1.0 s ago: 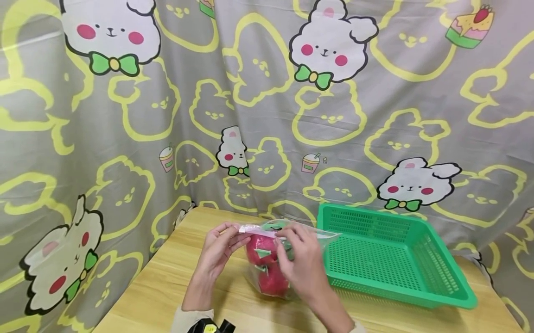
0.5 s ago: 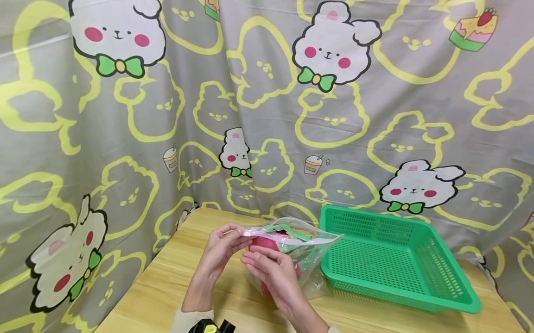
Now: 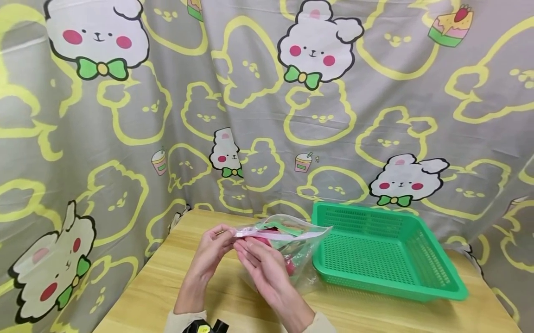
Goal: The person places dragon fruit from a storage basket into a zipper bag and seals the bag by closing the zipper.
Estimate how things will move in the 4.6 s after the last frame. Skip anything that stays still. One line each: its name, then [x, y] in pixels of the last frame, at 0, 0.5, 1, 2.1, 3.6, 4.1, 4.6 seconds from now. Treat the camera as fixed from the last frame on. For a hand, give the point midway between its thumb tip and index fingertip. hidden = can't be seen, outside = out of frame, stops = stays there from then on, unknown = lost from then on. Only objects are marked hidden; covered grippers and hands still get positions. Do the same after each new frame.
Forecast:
right hand: [246, 242] [245, 237] [240, 235] [243, 237] [261, 229] [263, 227] [265, 226]

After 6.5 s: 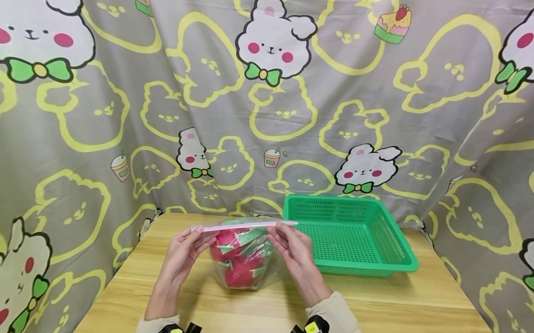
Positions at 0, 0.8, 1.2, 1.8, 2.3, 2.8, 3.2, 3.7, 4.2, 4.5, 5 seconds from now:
left hand: [202, 229] [198, 249] [208, 275] [229, 286] [241, 285] [226, 275] [219, 231] [221, 208] [213, 216] [205, 219] [207, 222]
right hand: [276, 226] [287, 213] [279, 205] [265, 206] [249, 232] [251, 230] [252, 232] [256, 233] [259, 223] [269, 234] [270, 227]

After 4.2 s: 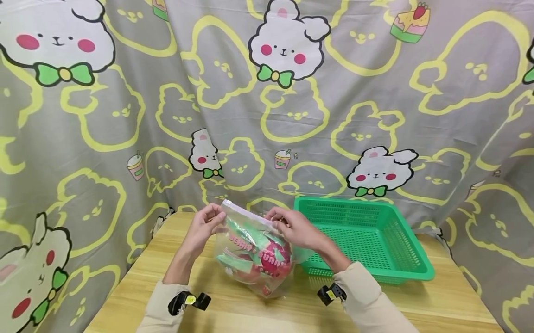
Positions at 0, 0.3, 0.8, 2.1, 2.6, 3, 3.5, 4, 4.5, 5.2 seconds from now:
clear zipper bag of dragon fruit: [258, 253] [253, 255] [250, 255] [252, 249] [255, 249] [254, 247] [249, 247] [250, 245] [250, 253] [248, 256]
left hand: [223, 216] [215, 219] [217, 222] [224, 211] [229, 210] [229, 213] [225, 212] [223, 212] [225, 223] [228, 228]
right hand: [269, 225] [278, 236] [280, 229] [290, 221] [292, 216] [291, 212] [286, 211] [287, 210] [285, 216] [282, 226]

